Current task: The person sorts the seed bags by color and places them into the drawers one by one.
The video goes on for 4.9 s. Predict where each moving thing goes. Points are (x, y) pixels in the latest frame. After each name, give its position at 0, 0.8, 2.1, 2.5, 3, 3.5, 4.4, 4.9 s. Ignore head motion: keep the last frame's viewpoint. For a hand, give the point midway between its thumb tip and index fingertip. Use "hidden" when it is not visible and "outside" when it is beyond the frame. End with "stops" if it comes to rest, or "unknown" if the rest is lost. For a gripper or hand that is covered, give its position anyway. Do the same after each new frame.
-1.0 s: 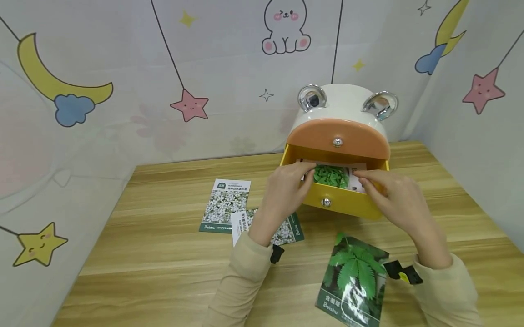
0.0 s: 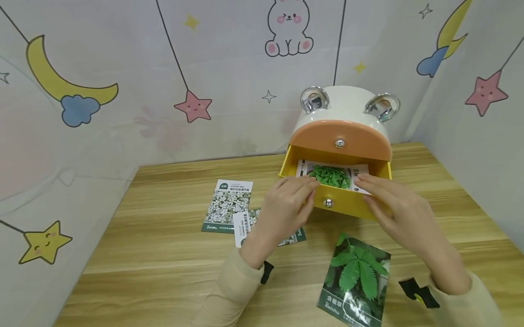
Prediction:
left hand: (311, 188) (319, 217) (347, 286) (348, 296) (349, 301) (351, 302) (358, 317) (357, 310)
right hand: (352, 190) (355, 219) (362, 259) (358, 261) (357, 261) (356, 261) (356, 260) (366, 258)

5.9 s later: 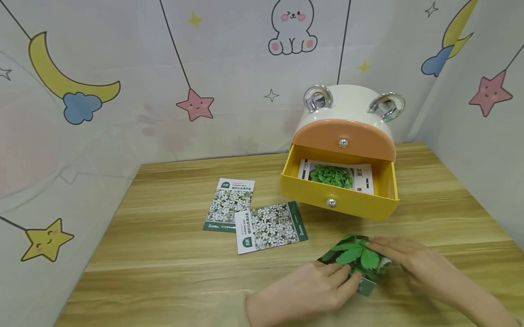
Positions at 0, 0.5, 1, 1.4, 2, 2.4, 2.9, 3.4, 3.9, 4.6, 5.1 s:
dark green seed packet with large leaf picture: (355, 261) (354, 253) (352, 244) (353, 238) (357, 217) (359, 206) (355, 191) (341, 178) (337, 173) stops
left hand: (347, 280) (341, 266) (333, 253) (327, 244) (319, 216) (319, 207) (317, 196) (311, 182) (308, 172) (309, 170) (307, 168)
right hand: (373, 248) (382, 246) (389, 246) (398, 247) (407, 234) (406, 224) (397, 206) (381, 189) (370, 184) (359, 180) (352, 180)

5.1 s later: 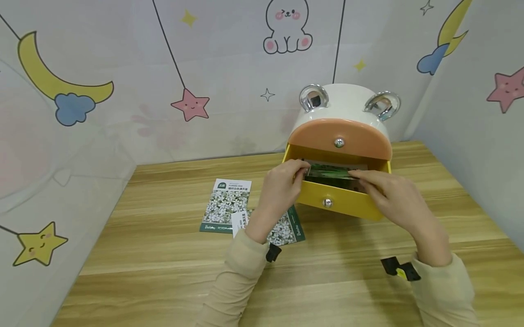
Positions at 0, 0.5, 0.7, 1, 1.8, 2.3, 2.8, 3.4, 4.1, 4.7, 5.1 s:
yellow drawer: (334, 193) (334, 193) (334, 193) (334, 193) (334, 193) (334, 193) (334, 192) (334, 192) (336, 187) (337, 182) (336, 177)
left hand: (303, 168) (306, 170) (309, 171) (315, 179) (324, 207) (325, 206) (325, 204) (326, 203) (327, 200) (328, 192) (327, 187)
right hand: (348, 179) (349, 178) (350, 176) (353, 174) (372, 151) (380, 140) stops

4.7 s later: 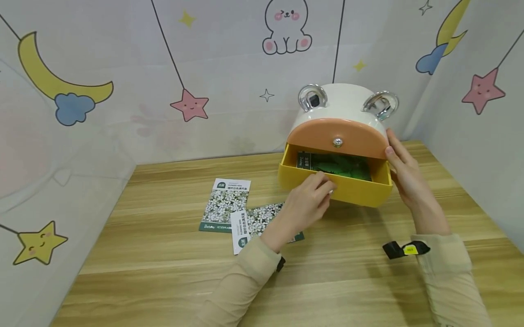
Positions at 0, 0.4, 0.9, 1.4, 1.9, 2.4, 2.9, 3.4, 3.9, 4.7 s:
yellow drawer: (335, 181) (334, 177) (335, 173) (335, 169) (336, 168) stops
left hand: (327, 192) (326, 186) (327, 182) (327, 178) (328, 174) (328, 171) (328, 169) (328, 168) (329, 168) (321, 178)

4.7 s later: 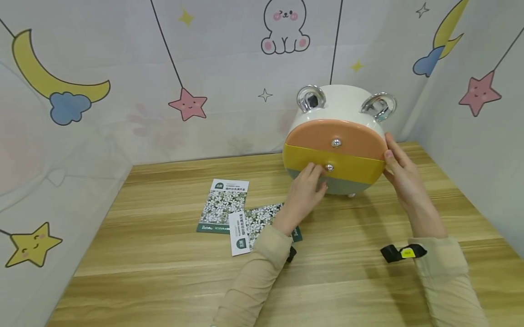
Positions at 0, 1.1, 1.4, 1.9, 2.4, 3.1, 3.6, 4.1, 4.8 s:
left hand: (319, 179) (317, 188) (318, 191) (320, 190) (320, 190) (319, 192) (320, 197) (319, 202) (317, 209)

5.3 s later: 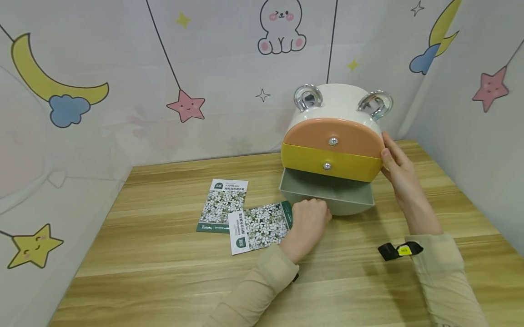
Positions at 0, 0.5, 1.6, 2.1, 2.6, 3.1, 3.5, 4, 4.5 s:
left hand: (317, 213) (315, 218) (314, 226) (313, 227) (310, 234) (307, 238) (297, 237) (288, 240) (277, 244)

